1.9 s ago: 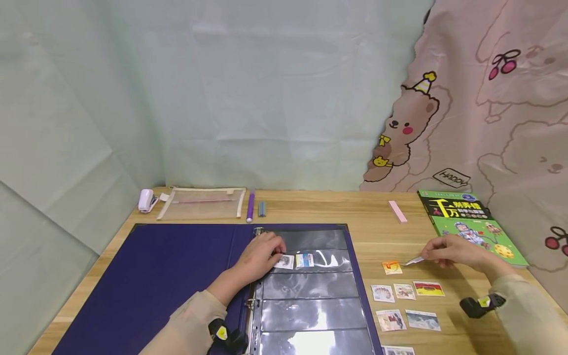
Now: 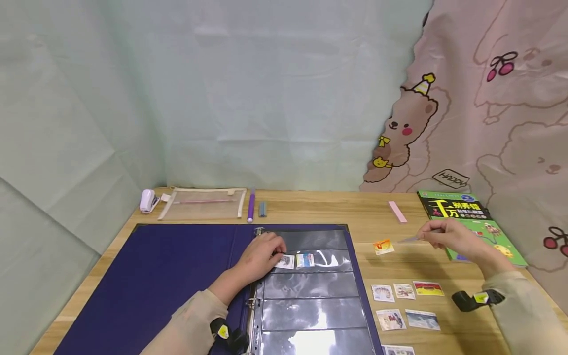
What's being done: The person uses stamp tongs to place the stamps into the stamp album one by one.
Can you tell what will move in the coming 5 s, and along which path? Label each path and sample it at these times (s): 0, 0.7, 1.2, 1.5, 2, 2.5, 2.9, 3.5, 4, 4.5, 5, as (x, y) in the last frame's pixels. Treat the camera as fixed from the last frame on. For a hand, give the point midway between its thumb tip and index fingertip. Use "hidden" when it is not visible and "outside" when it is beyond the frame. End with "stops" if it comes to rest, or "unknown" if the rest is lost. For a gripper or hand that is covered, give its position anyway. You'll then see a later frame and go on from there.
metal stamp tongs: (414, 239) (392, 226) (370, 227) (360, 230) (348, 238) stops
orange and yellow stamp: (383, 247) (362, 235) (340, 235) (330, 239) (323, 246) (324, 251) (326, 254) (325, 254) (327, 256) stops
right hand: (411, 236) (389, 226) (367, 228) (355, 231) (346, 237) (347, 240) (348, 242) (346, 239) stops

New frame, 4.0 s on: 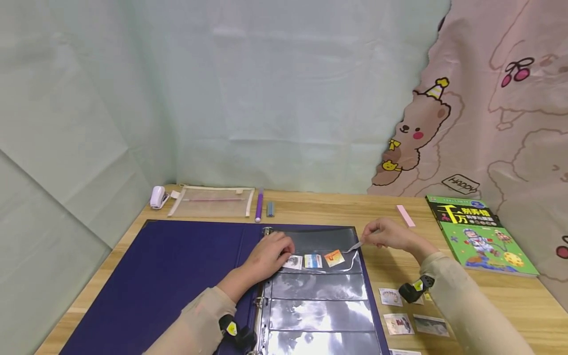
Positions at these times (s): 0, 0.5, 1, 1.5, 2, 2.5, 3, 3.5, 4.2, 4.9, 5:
metal stamp tongs: (358, 246) (356, 242) (356, 244) (358, 244) (361, 239) (375, 241) (399, 250) (414, 267) (429, 289) stops
left hand: (281, 254) (282, 255) (282, 254) (282, 255) (282, 255) (284, 254) (288, 265) (289, 279) (285, 285) stops
right hand: (355, 243) (353, 240) (352, 242) (354, 240) (357, 236) (373, 240) (397, 250) (417, 267) (429, 289) (423, 286) (424, 286)

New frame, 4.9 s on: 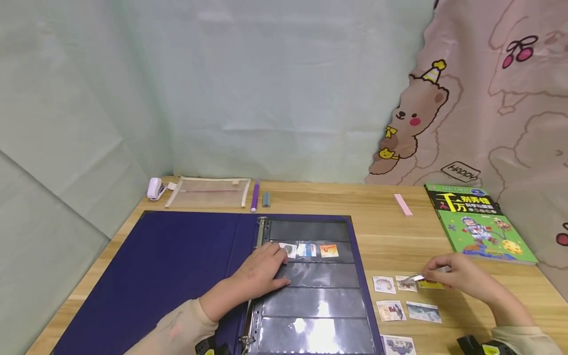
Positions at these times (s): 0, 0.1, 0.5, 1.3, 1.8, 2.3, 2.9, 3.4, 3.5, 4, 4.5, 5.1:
metal stamp tongs: (418, 277) (418, 277) (417, 276) (410, 277) (408, 277) (405, 277) (406, 278) (411, 275) (413, 273) (415, 268) (406, 255) (374, 240)
white stamp with round design: (383, 284) (383, 284) (383, 284) (380, 285) (378, 286) (379, 286) (379, 287) (381, 283) (383, 283) (384, 277) (375, 266) (344, 252)
right hand: (417, 275) (417, 275) (416, 275) (408, 276) (404, 276) (403, 277) (404, 277) (408, 275) (410, 274) (414, 269) (404, 256) (371, 240)

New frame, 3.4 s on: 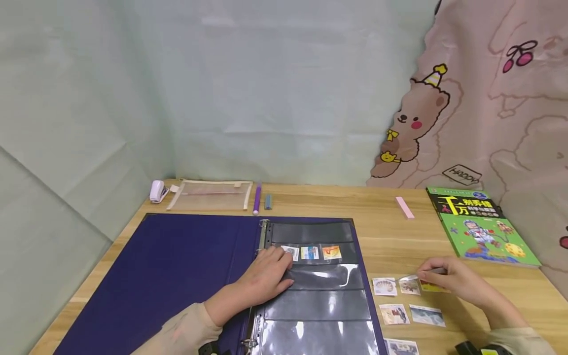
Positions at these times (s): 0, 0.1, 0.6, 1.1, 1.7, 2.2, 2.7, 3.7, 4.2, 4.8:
metal stamp tongs: (414, 277) (417, 275) (418, 270) (409, 257) (377, 242) (349, 239) (332, 244) (323, 260) (321, 262) (332, 254)
white stamp with round design: (384, 286) (386, 285) (387, 280) (378, 268) (347, 254) (322, 250) (306, 254) (300, 273) stops
left hand: (281, 277) (281, 276) (283, 275) (282, 277) (283, 277) (282, 268) stops
right hand: (412, 277) (413, 276) (418, 272) (408, 259) (374, 242) (345, 240) (328, 244) (318, 260) (318, 262) (326, 255)

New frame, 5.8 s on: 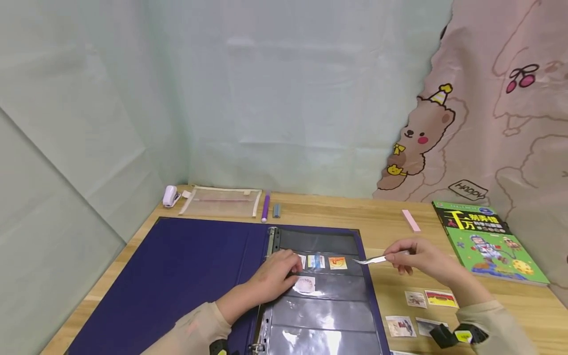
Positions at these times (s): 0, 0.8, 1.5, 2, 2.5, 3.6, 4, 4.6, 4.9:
metal stamp tongs: (379, 259) (427, 278) (448, 294) (452, 293) (453, 295) (447, 294) (445, 289) (440, 284) (439, 284)
right hand: (379, 259) (426, 277) (448, 294) (451, 293) (454, 293) (449, 294) (447, 288) (440, 282) (440, 282)

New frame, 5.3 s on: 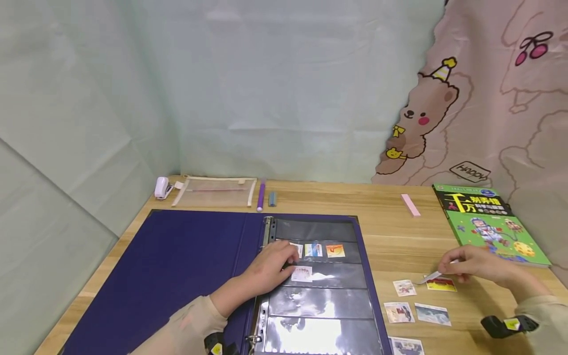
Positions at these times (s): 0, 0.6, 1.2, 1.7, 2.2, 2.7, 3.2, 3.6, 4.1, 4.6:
metal stamp tongs: (435, 275) (431, 273) (434, 273) (430, 272) (428, 275) (424, 277) (420, 278) (418, 276) (418, 274) (419, 264)
small cream stamp with brown picture: (405, 288) (401, 288) (400, 288) (400, 288) (399, 288) (395, 290) (390, 293) (390, 293) (388, 286) (386, 273)
right hand: (435, 271) (430, 270) (432, 271) (430, 267) (428, 271) (424, 273) (419, 276) (417, 274) (417, 270) (421, 262)

